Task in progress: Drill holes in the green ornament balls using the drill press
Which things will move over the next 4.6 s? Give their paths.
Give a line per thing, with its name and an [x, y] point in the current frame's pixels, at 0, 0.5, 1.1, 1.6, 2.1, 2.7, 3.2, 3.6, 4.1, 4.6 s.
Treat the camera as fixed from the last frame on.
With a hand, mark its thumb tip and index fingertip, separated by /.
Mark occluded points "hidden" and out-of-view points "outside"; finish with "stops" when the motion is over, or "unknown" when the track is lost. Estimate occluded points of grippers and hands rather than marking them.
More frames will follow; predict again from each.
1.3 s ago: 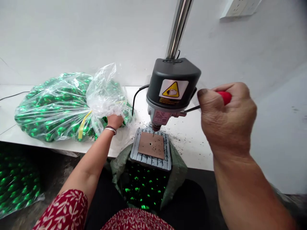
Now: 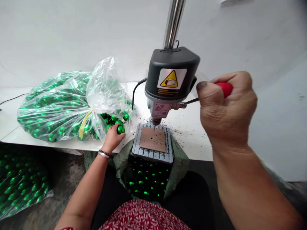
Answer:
drill press lever with red knob: [223, 89] [223, 89] [222, 91] [222, 91] [221, 91] [221, 90] [221, 90] [222, 90] [221, 83] [219, 77]
green ornament ball: [120, 130] [141, 138] [146, 134] [151, 135] [151, 135] [147, 132] [153, 136] [152, 134] stops
left hand: [123, 134]/[121, 125] [136, 131]/[140, 131] [150, 136]/[145, 127] [154, 139]/[150, 129] [154, 138]/[147, 129] [150, 133]/[146, 126] [156, 140]/[154, 129] [155, 139]/[155, 129] [153, 134]/[151, 125] [154, 135]/[152, 125]
right hand: [202, 77]/[206, 90] [201, 81]/[209, 89] [201, 84]/[210, 91] [202, 83]/[209, 90] [202, 82]/[210, 90] [202, 82]/[209, 89] [202, 83]/[211, 91] [200, 84]/[210, 89] [201, 77]/[214, 85] [201, 72]/[218, 81]

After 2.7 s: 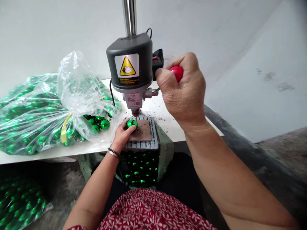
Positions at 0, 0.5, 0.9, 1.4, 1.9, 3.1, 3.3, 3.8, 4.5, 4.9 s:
drill press lever with red knob: [176, 73] [176, 73] [177, 73] [175, 67] [174, 60] [175, 95] [174, 96] [172, 107] [175, 72] [177, 67]
green ornament ball: [132, 125] [137, 128] [136, 126] [134, 124] [135, 125] [138, 127] [138, 127] [138, 127] [137, 128] [139, 152]
left hand: [135, 126]/[131, 120] [140, 132]/[138, 121] [140, 130]/[139, 121] [137, 127]/[135, 118] [138, 127]/[136, 118] [142, 132]/[139, 121] [142, 132]/[138, 122] [141, 132]/[138, 122] [141, 134]/[138, 123] [129, 137]/[129, 128]
right hand: [159, 68]/[167, 74] [159, 69]/[169, 75] [158, 70]/[168, 74] [159, 63]/[170, 69] [159, 58]/[173, 65] [161, 90]/[166, 95] [160, 92]/[165, 96] [160, 101]/[164, 106] [158, 73]/[166, 81] [160, 66]/[167, 71]

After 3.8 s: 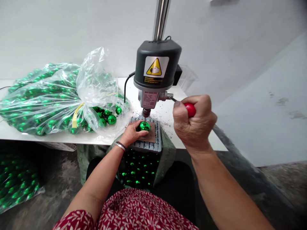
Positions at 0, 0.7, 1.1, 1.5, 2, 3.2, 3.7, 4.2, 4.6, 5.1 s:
drill press lever with red knob: [189, 110] [198, 78] [201, 73] [202, 73] [201, 76] [199, 77] [198, 82] [194, 101] [188, 113] [192, 105]
green ornament ball: [144, 127] [144, 128] [143, 150] hidden hidden hidden hidden hidden hidden hidden
green ornament ball: [112, 119] [112, 119] [112, 119] [114, 119] [134, 129] [144, 127] stops
left hand: [147, 132]/[145, 122] [146, 134]/[145, 123] [136, 135]/[136, 126] [114, 123]/[114, 114] [131, 126]/[134, 125] [145, 129]/[145, 121] [148, 132]/[145, 120] [148, 132]/[145, 122] stops
right hand: [178, 102]/[180, 108] [182, 76]/[187, 85] [184, 70]/[190, 76] [183, 65]/[187, 75] [181, 73]/[190, 77] [180, 72]/[190, 77] [180, 76]/[188, 81] [180, 94]/[185, 98] [178, 104]/[181, 108] [178, 95]/[183, 99]

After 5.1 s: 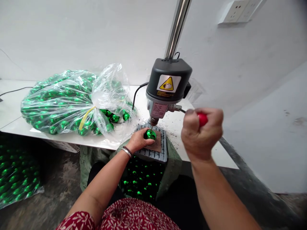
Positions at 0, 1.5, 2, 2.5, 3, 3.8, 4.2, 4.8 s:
drill press lever with red knob: [201, 119] [209, 91] [208, 92] [207, 98] [201, 118] [200, 122] [210, 97] [208, 98]
green ornament ball: hidden [141, 134] [148, 134] [150, 134] [150, 135] [150, 135] [147, 153] hidden
left hand: [153, 141]/[151, 131] [143, 135]/[144, 130] [151, 137]/[149, 129] [155, 139]/[152, 129] [154, 140]/[152, 130] [153, 140]/[152, 133] [143, 146]/[143, 133] [117, 128]/[114, 124]
right hand: [188, 108]/[192, 112] [192, 86]/[199, 91] [190, 86]/[199, 91] [190, 91]/[198, 96] [190, 111]/[193, 114] [188, 113]/[190, 115] [191, 91]/[198, 95] [191, 92]/[198, 96]

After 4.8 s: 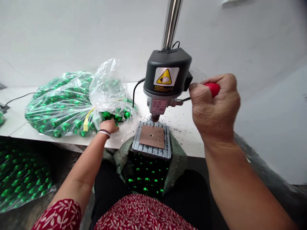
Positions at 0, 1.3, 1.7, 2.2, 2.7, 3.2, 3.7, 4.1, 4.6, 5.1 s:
drill press lever with red knob: [212, 89] [210, 92] [211, 94] [208, 108] [202, 122] [192, 132] [214, 90] [214, 91] stops
green ornament ball: hidden [151, 132] [153, 132] [152, 133] [153, 132] [153, 132] [150, 141] hidden hidden hidden
green ornament ball: hidden hidden hidden hidden hidden hidden hidden hidden [127, 125] [142, 137]
left hand: [119, 127]/[116, 124] [153, 138]/[153, 126] [156, 137]/[154, 125] [156, 138]/[153, 126] [156, 138]/[154, 128] [155, 138]/[155, 130] [151, 149]/[153, 133] [120, 120]/[122, 115] [129, 129]/[126, 119] [145, 143]/[141, 128]
right hand: [192, 84]/[201, 88] [195, 85]/[200, 90] [192, 89]/[200, 92] [191, 100]/[199, 104] [187, 114]/[191, 117] [182, 125]/[186, 126] [194, 82]/[200, 88] [192, 85]/[201, 88] [194, 86]/[199, 90] [192, 87]/[201, 91]

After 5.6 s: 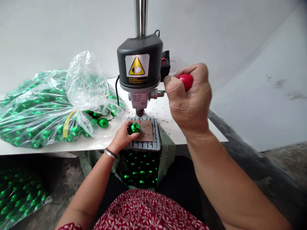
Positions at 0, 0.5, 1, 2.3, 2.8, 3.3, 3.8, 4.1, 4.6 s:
drill press lever with red knob: [185, 82] [185, 82] [185, 82] [183, 98] [178, 113] [185, 91] [188, 74] stops
green ornament ball: [134, 129] [138, 127] [137, 124] [141, 127] [141, 127] [141, 128] [140, 142] hidden hidden
green ornament ball: [103, 123] [103, 123] [103, 123] [103, 123] [103, 123] [103, 123] [103, 123] [107, 123] [113, 123]
left hand: [137, 134]/[134, 124] [139, 133]/[140, 120] [140, 127]/[137, 120] [144, 133]/[142, 121] [144, 134]/[142, 122] [144, 134]/[142, 124] [142, 153]/[142, 135] [111, 125]/[113, 119] [117, 128]/[114, 118]
right hand: [167, 76]/[175, 80] [167, 76]/[174, 81] [167, 76]/[174, 80] [168, 93]/[175, 98] [167, 105]/[170, 108] [168, 90]/[173, 93] [170, 73]/[177, 76] [169, 73]/[177, 75] [167, 74]/[176, 77]

